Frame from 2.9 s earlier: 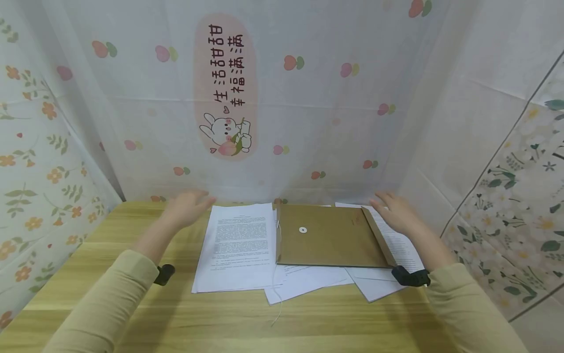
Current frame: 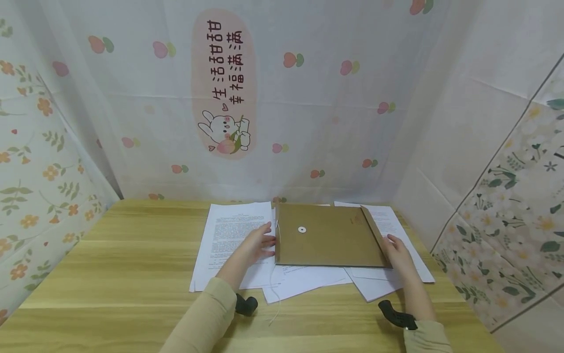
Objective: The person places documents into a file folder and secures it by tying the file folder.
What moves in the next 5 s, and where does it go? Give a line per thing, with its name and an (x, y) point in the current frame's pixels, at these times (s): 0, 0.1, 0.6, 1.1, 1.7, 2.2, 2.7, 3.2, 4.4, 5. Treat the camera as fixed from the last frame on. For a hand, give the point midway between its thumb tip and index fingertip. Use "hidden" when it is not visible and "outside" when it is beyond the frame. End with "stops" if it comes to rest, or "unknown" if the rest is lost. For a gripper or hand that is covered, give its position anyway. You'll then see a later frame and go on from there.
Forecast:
brown string-tie file folder: (330, 235) (330, 235) (329, 237) (327, 233) (318, 225) (308, 217) (303, 215) (288, 217) (251, 241) (230, 233)
left hand: (273, 228) (274, 228) (278, 233) (275, 235) (268, 232) (258, 229) (253, 225) (229, 214) (202, 240) (180, 257)
right hand: (392, 237) (395, 235) (400, 238) (390, 237) (386, 227) (369, 222) (335, 233) (326, 230) (302, 220) (271, 235)

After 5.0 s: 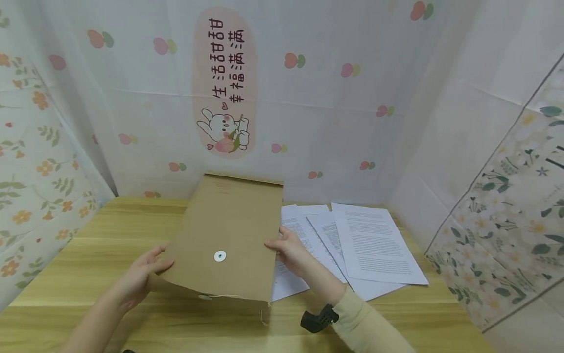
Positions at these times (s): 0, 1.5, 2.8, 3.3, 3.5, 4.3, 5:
brown string-tie file folder: (228, 232) (156, 248) stops
right hand: (269, 235) (234, 243) (220, 237) (219, 242) (218, 241) (207, 261) (218, 274)

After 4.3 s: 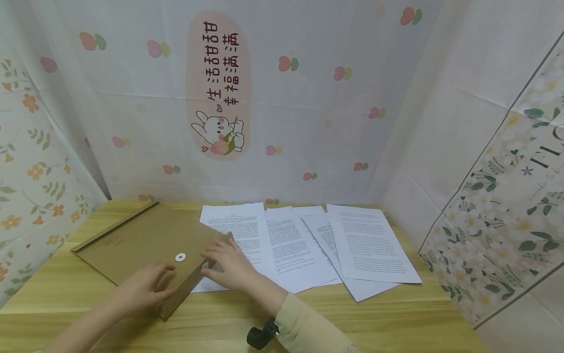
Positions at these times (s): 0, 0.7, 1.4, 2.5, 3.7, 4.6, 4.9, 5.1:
brown string-tie file folder: (150, 252) (150, 252) (151, 249) (138, 247) stops
left hand: (178, 282) (189, 285) (183, 286) (172, 288) (192, 292) (224, 238) (215, 218) (213, 212)
right hand: (202, 263) (214, 276) (219, 280) (220, 272) (234, 268) (275, 235) (278, 230) (279, 229)

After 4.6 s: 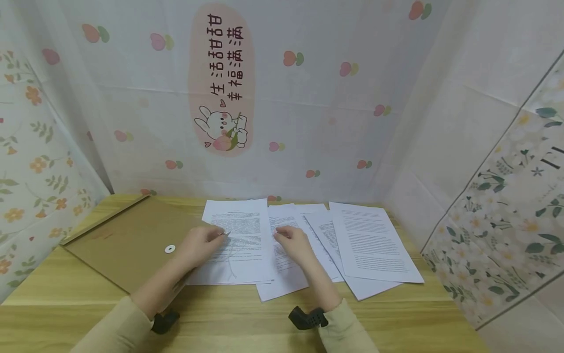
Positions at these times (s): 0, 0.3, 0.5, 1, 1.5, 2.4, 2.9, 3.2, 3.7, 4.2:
stack of printed white sheets: (234, 240) (234, 240) (234, 240) (234, 240) (234, 241) (237, 236) (249, 219) (256, 208) (266, 200) (263, 197)
left hand: (226, 235) (217, 215) (215, 208) (211, 203) (210, 205) (209, 205) (216, 184) (220, 175) (228, 164) (216, 166)
right hand: (277, 233) (281, 227) (281, 227) (280, 225) (280, 226) (277, 225) (279, 221) (288, 213) (304, 201) (308, 210)

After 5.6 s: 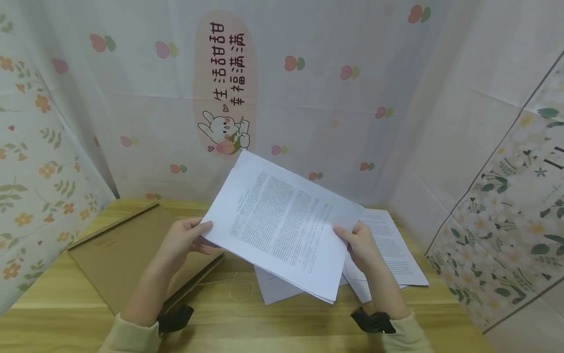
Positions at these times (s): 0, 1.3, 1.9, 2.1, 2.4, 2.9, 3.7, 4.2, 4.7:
brown string-tie file folder: (144, 257) (144, 257) (144, 257) (142, 256) (142, 253) (143, 250) (145, 245) (145, 245) (149, 245)
stack of printed white sheets: (280, 224) (269, 247) (275, 246) (275, 246) (274, 247) (272, 250) (270, 258) (262, 255) (241, 264)
left hand: (217, 224) (206, 243) (187, 286) (183, 287) (186, 276) (184, 269) (194, 269) (194, 273) (199, 274)
right hand: (336, 225) (326, 251) (328, 251) (327, 251) (326, 252) (324, 254) (322, 258) (313, 257) (285, 262)

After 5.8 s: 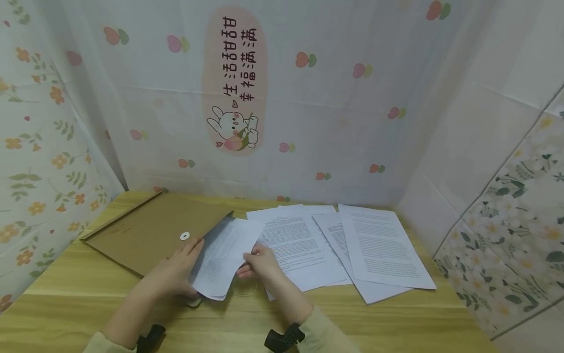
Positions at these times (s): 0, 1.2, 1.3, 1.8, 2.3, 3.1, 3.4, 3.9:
stack of printed white sheets: (220, 255) (212, 249) (211, 248) (212, 241) (211, 241) hidden hidden hidden
left hand: (204, 268) (205, 268) (205, 268) (205, 269) (205, 269) (214, 265) (230, 251) (250, 236)

